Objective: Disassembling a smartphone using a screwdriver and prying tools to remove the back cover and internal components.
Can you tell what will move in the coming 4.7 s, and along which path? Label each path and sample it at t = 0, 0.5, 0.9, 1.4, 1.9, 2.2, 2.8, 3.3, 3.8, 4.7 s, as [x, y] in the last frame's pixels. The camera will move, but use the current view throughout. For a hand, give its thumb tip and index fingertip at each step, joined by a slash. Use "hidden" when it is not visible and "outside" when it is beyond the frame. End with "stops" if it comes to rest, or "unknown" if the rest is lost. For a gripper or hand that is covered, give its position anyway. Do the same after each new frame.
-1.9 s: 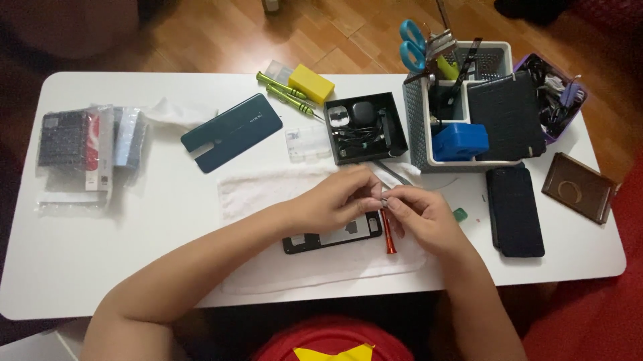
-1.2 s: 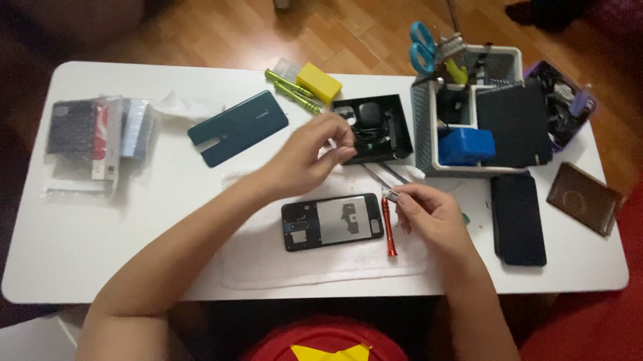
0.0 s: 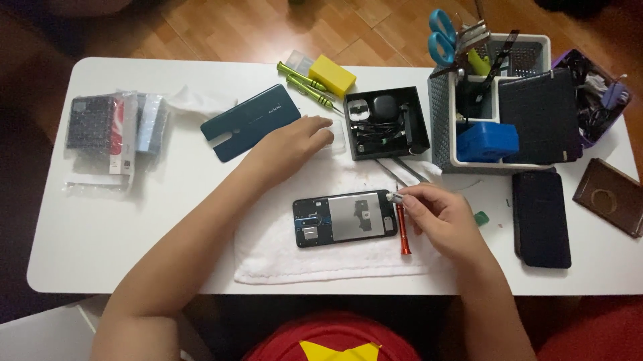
opened smartphone body: [345, 219] [345, 219] [345, 219] [345, 219] [345, 219] [345, 219] [345, 219] [345, 219] [361, 219] [375, 232]
red precision screwdriver: [402, 225] [402, 225] [402, 225] [402, 225] [402, 225] [402, 225] [402, 225] [402, 225] [408, 209] [471, 258]
small silver cylindrical magnet: [396, 198] [395, 198] [390, 202] [389, 207] [383, 207] [382, 210] [383, 205] [415, 187] hidden hidden
left hand: [316, 142]/[325, 141] [324, 141]/[325, 139] [380, 221]/[388, 190] [385, 212]/[385, 211] [339, 149]/[333, 144] [331, 147]/[330, 145] [326, 137]/[335, 135] [327, 135]/[334, 136] [383, 242]/[390, 207] [398, 246]/[408, 194]
right hand: [411, 199]/[399, 197] [407, 199]/[396, 196] [399, 201]/[386, 200] [394, 206]/[380, 204] [392, 205]/[383, 201] [391, 205]/[381, 201] [392, 205]/[384, 201] [410, 188]/[412, 179] [400, 209]/[406, 193] [434, 235]/[418, 236]

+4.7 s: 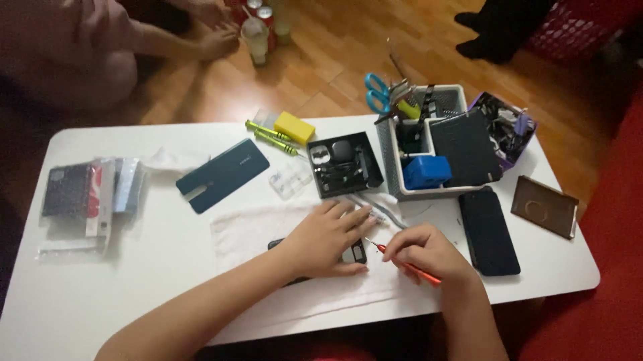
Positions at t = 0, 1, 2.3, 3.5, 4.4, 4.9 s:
opened smartphone body: [337, 257] [320, 247] [287, 250] [288, 256] stops
red precision screwdriver: [407, 265] [380, 224] [333, 208] hidden [328, 220] hidden
left hand: [367, 271]/[371, 223] [341, 257]/[340, 233] [336, 238]/[329, 215] [327, 203]/[318, 209] [338, 224]/[333, 215] [337, 230]/[339, 226]
right hand: [400, 257]/[385, 260] [356, 228]/[351, 233] [327, 220]/[335, 219] [306, 204]/[314, 199] [348, 212]/[332, 209] [336, 213]/[339, 215]

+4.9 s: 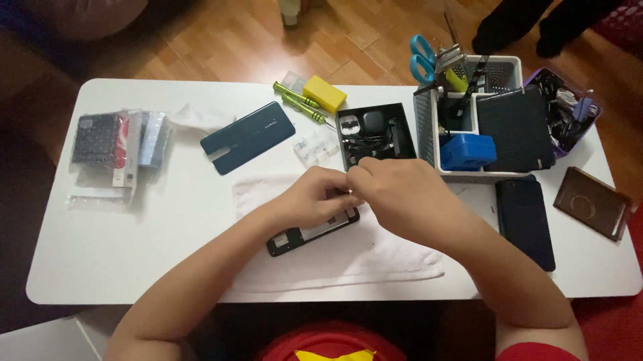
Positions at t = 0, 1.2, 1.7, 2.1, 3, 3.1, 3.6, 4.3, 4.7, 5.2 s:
opened smartphone body: [313, 229] [314, 228] [313, 227] [325, 213] [327, 207] [322, 205] [307, 218] [310, 218] [311, 219] [287, 223]
red precision screwdriver: hidden hidden hidden [389, 193] [377, 271] stops
left hand: [361, 204]/[364, 201] [361, 198]/[365, 191] [355, 209]/[357, 192] [341, 246]/[318, 198] [336, 213]/[331, 213] [331, 207]/[324, 215] [329, 204]/[322, 210] [331, 206]/[317, 214] [331, 208]/[318, 216] [316, 204]/[302, 208]
right hand: [363, 187]/[365, 189] [353, 188]/[359, 179] [358, 187]/[370, 186] [403, 175]/[438, 201] [407, 211]/[413, 198] [411, 211]/[418, 199] [357, 214]/[350, 207] [355, 209]/[352, 204] [356, 204]/[350, 203] [369, 199]/[369, 198]

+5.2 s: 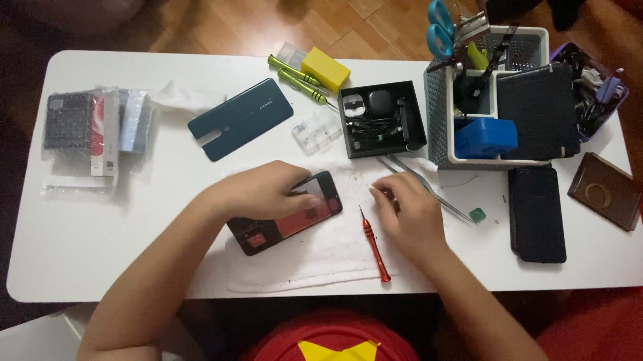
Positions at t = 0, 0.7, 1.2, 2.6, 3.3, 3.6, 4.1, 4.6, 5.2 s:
opened smartphone body: [286, 216] [299, 222] [299, 222] [323, 217] [323, 217] [323, 216] [324, 217] [285, 227] [302, 225]
red precision screwdriver: [374, 247] [374, 247] [374, 247] [376, 213] [375, 213] [374, 211] [362, 210] hidden hidden
left hand: [318, 196]/[302, 199] [310, 154]/[324, 142] [304, 147]/[316, 126] [342, 237]/[332, 181] [342, 238]/[334, 180] [342, 238]/[332, 180] [343, 239]/[336, 181] [347, 214]/[350, 207] [368, 218]/[359, 200]
right hand: [375, 190]/[375, 188] [356, 166]/[360, 171] [321, 126]/[326, 129] [372, 213]/[369, 204] [374, 212]/[370, 206] [374, 210]/[369, 204] [381, 211]/[377, 211] [319, 195]/[318, 194] [362, 201]/[352, 193]

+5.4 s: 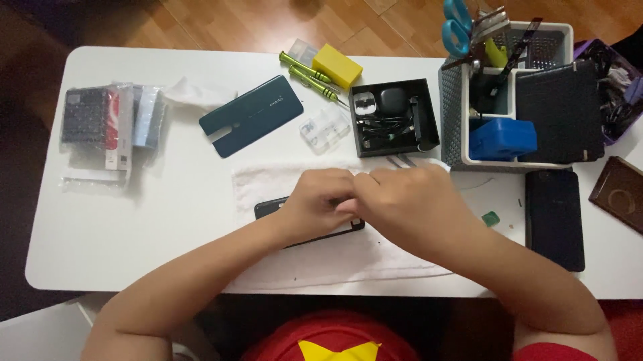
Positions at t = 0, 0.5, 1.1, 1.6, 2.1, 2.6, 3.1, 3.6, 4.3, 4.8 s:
left hand: [368, 205]/[364, 206] [368, 202]/[357, 210] [363, 199]/[365, 202] [366, 207]/[381, 196] [369, 210]/[369, 209] [361, 207]/[367, 196] [367, 204]/[375, 183] [363, 203]/[351, 185] [368, 206]/[370, 179] [359, 201]/[368, 191]
right hand: [345, 201]/[379, 197] [350, 199]/[380, 205] [351, 203]/[388, 199] [394, 212]/[371, 211] [370, 178]/[388, 190] [359, 186]/[385, 195] [356, 185]/[380, 194] [355, 188]/[381, 192] [355, 184]/[378, 187] [353, 188]/[380, 192]

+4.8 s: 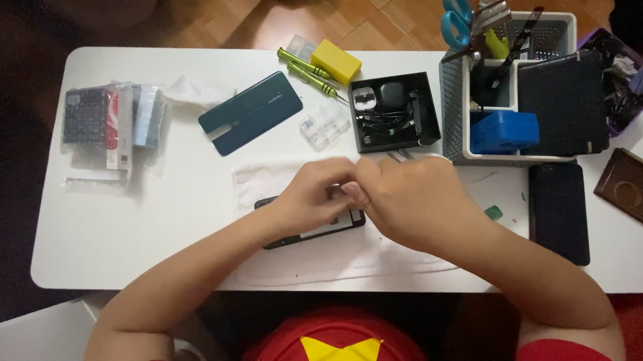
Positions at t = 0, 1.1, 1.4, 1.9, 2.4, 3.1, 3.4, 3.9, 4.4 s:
opened smartphone body: [312, 225] [314, 224] [312, 226] [311, 226] [327, 214] [329, 212] [330, 212] [317, 217] [317, 217]
red precision screwdriver: hidden hidden [354, 183] [356, 182] [402, 178] [391, 249] stops
small silver cylindrical magnet: hidden hidden hidden hidden [418, 183] [413, 184] [389, 193] [375, 204] [363, 204]
flat metal prying tool: [395, 156] [395, 156] [395, 156] [395, 156] [395, 156] [397, 175] [368, 188] [359, 168] [358, 171]
left hand: [359, 196]/[368, 186] [367, 190]/[380, 181] [370, 205]/[376, 192] [362, 203]/[367, 201] [346, 240]/[347, 184] [346, 233]/[350, 180] [350, 229]/[357, 175] [342, 164]/[341, 166] [348, 171]/[345, 170]
right hand: [353, 183]/[380, 186] [355, 181]/[381, 186] [354, 186]/[375, 185] [355, 186]/[380, 187] [430, 164]/[442, 173] [412, 188]/[416, 181] [396, 196]/[391, 192] [377, 204]/[374, 198] [374, 202]/[364, 195]

